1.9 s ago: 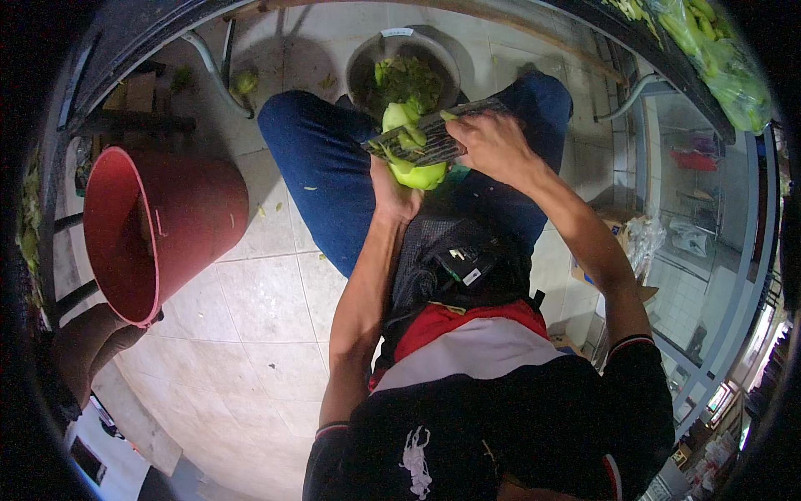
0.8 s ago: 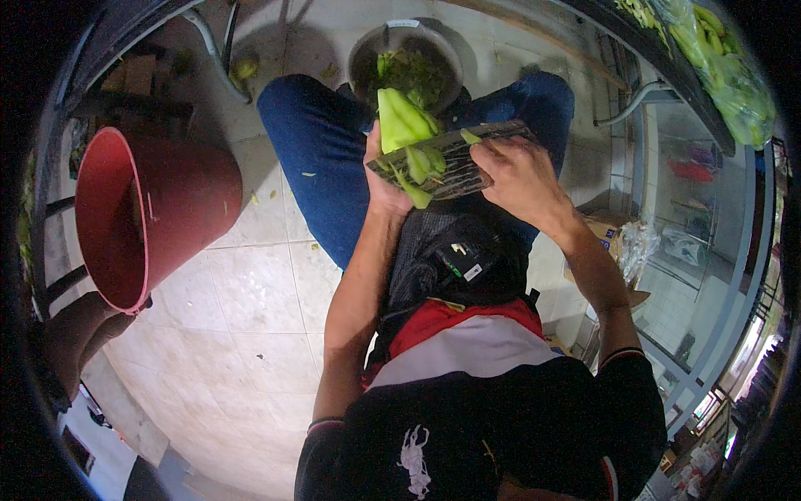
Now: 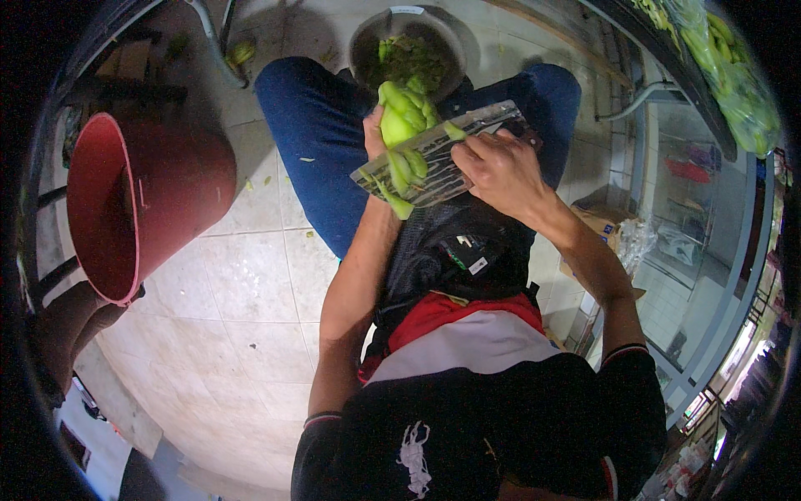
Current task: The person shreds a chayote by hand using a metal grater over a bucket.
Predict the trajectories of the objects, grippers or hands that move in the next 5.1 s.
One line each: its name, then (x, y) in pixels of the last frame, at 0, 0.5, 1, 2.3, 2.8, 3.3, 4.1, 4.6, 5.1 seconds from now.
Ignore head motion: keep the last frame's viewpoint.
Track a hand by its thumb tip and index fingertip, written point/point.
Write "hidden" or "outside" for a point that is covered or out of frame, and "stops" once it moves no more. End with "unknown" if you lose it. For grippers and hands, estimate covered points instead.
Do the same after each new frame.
green chayote: (407, 119) (404, 120) (408, 117) (412, 126) (413, 110) (413, 112) (413, 113) (413, 117) (417, 132)
ridged metal cleaver: (442, 159) (454, 128) (439, 154) (465, 93) (452, 133) (445, 138) (450, 133) (453, 130) (443, 115)
left hand: (373, 105)/(406, 96) (374, 107)/(401, 96) (380, 104)/(409, 94) (382, 109)/(415, 99) (388, 116)/(412, 111) (383, 118)/(404, 112) (379, 112)/(407, 108) (374, 117)/(409, 109) (383, 119)/(413, 106)
right hand: (469, 168)/(467, 158) (479, 134)/(479, 125) (471, 158)/(469, 148) (500, 112)/(494, 92) (488, 147)/(485, 131) (481, 152)/(478, 134) (487, 146)/(486, 132) (489, 147)/(488, 127) (475, 133)/(473, 114)

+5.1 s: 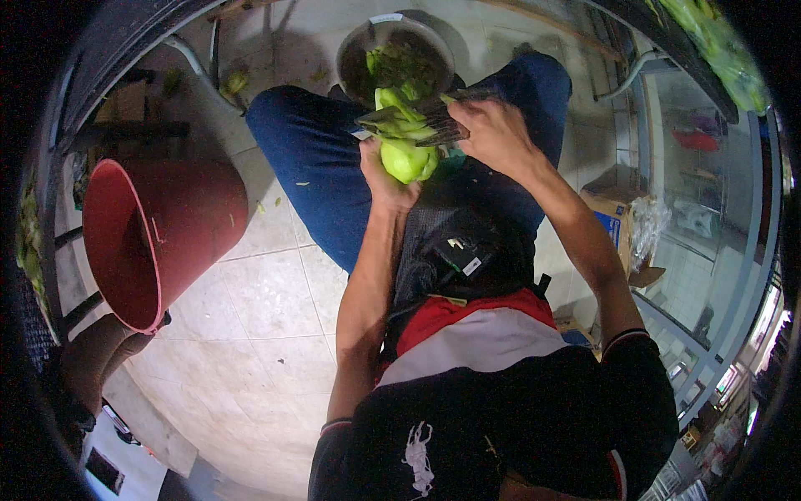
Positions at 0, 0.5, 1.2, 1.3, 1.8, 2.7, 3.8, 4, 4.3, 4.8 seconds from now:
green chayote: (405, 142) (407, 144) (397, 132) (396, 131) (398, 123) (411, 143) (409, 143) (409, 139) (407, 138) (393, 134)
ridged metal cleaver: (428, 121) (423, 124) (439, 59) (438, 54) (436, 149) (440, 125) (431, 103) (450, 58) (442, 131) (428, 166)
left hand: (370, 134)/(399, 116) (367, 130)/(401, 116) (367, 128)/(404, 112) (366, 127)/(402, 111) (369, 127)/(399, 118) (375, 128)/(407, 118) (379, 129)/(411, 118) (378, 125)/(414, 113) (369, 121)/(411, 110) (357, 122)/(397, 112)
right hand: (463, 134)/(458, 116) (456, 133)/(455, 116) (450, 74)/(468, 80) (447, 71)/(467, 79) (459, 163)/(466, 145) (467, 138)/(473, 121) (451, 114)/(458, 100) (460, 68)/(473, 69) (474, 146)/(478, 132) (461, 171)/(458, 163)

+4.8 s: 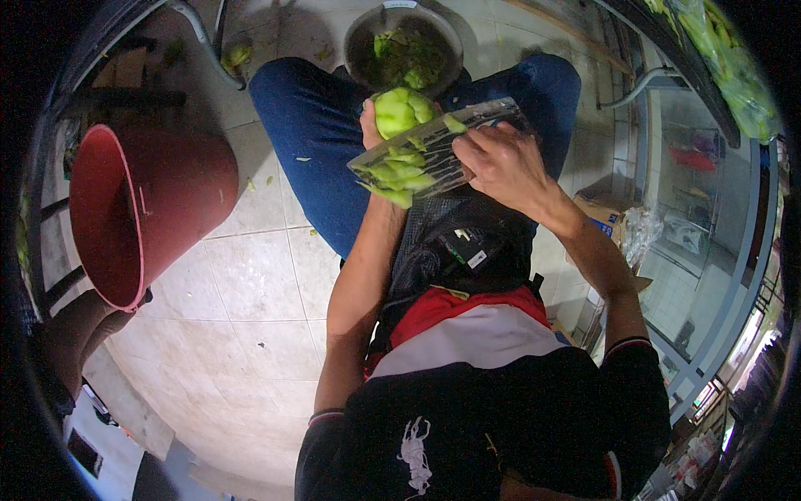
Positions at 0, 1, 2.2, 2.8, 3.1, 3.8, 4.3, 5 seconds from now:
ridged metal cleaver: (437, 153) (480, 85) (448, 139) (460, 107) (425, 150) (440, 139) (434, 145) (432, 145)
left hand: (367, 101)/(410, 95) (365, 107)/(398, 94) (358, 112)/(396, 100) (357, 114)/(391, 99) (358, 114)/(392, 106) (359, 119)/(394, 104) (373, 113)/(411, 98) (368, 108)/(408, 97)
right hand: (470, 161)/(469, 153) (512, 103)/(507, 82) (486, 145)/(480, 133) (493, 118)/(494, 108) (460, 156)/(460, 147) (476, 150)/(478, 137) (467, 148)/(470, 141) (464, 148)/(467, 144)

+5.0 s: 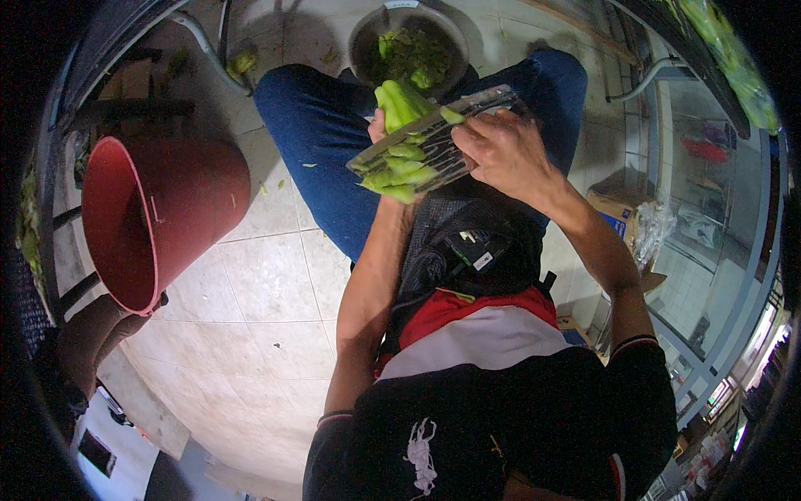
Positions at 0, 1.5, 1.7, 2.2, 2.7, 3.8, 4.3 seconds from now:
green chayote: (403, 114) (414, 129) (412, 127) (414, 129) (425, 130) (448, 131) (451, 126)
ridged metal cleaver: (436, 145) (455, 105) (454, 118) (446, 112) (453, 78) (472, 76) (470, 116)
left hand: (372, 111)/(411, 98) (374, 112)/(411, 95) (375, 113)/(411, 95) (381, 112)/(415, 94) (388, 112)/(424, 100) (466, 156)/(450, 110) (474, 170)/(461, 126)
right hand: (468, 148)/(470, 143) (486, 120)/(483, 100) (487, 131)/(488, 116) (478, 127)/(473, 107) (472, 93)/(477, 86) (505, 87)/(502, 66) (515, 124)/(511, 102)

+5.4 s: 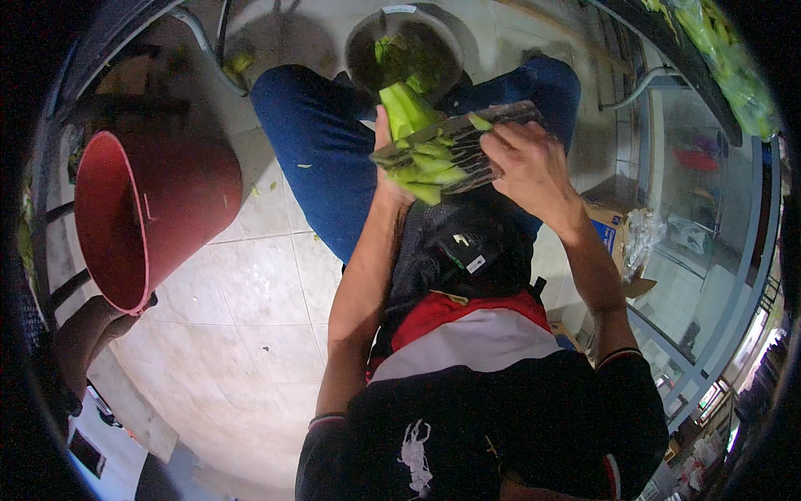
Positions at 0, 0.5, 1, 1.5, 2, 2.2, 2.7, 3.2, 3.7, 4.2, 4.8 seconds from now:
ridged metal cleaver: (457, 154) (448, 160) (493, 93) outside (510, 78) (515, 102) (454, 152) (436, 160) (433, 159) (472, 93) (433, 155)
left hand: (373, 108)/(421, 101) (371, 108)/(414, 101) (372, 111)/(411, 99) (376, 108)/(413, 98) (365, 112)/(404, 99) (363, 112)/(406, 98) (369, 109)/(412, 96) (367, 111)/(401, 105) (361, 111)/(394, 104) (366, 112)/(405, 97) (365, 111)/(398, 103)
right hand: (497, 161)/(495, 148) (482, 167)/(479, 159) (499, 132)/(509, 118) outside (532, 78)/(523, 103) (527, 116)/(530, 132) (471, 191)/(495, 173) (453, 203)/(471, 170) (451, 205)/(464, 168) (490, 128)/(512, 109) (452, 198)/(466, 163)

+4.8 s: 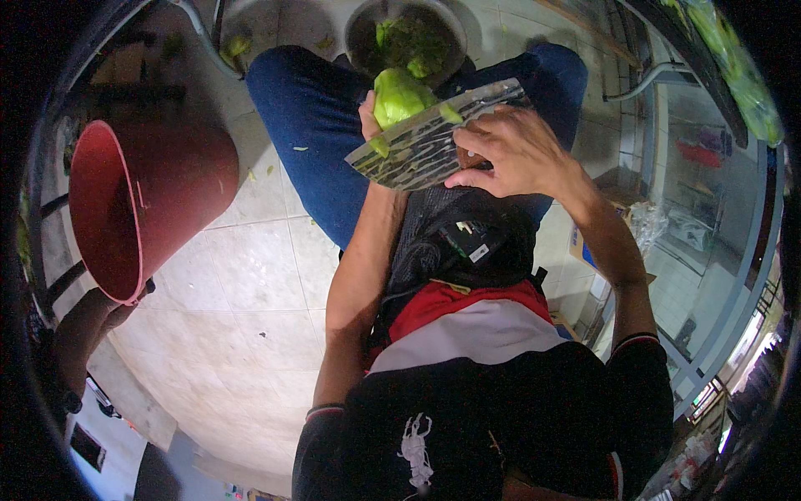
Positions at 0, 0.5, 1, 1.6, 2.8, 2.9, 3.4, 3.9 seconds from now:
green chayote: (403, 101) (402, 100) (408, 101) (412, 100) (409, 99) (411, 107) (415, 111) (420, 121)
ridged metal cleaver: (436, 138) (435, 128) (441, 138) (433, 137) (444, 126) (445, 120) (448, 122) (445, 108)
left hand: (364, 92)/(400, 84) (366, 94)/(404, 83) (371, 90)/(411, 79) (378, 89)/(414, 80) (374, 92)/(419, 83) stops
right hand: (455, 184)/(470, 147) (460, 170)/(478, 137) (473, 188)/(489, 150) (464, 181)/(482, 146) (473, 160)/(492, 134) (475, 153)/(492, 127) (475, 161)/(492, 134) (469, 143)/(487, 121)

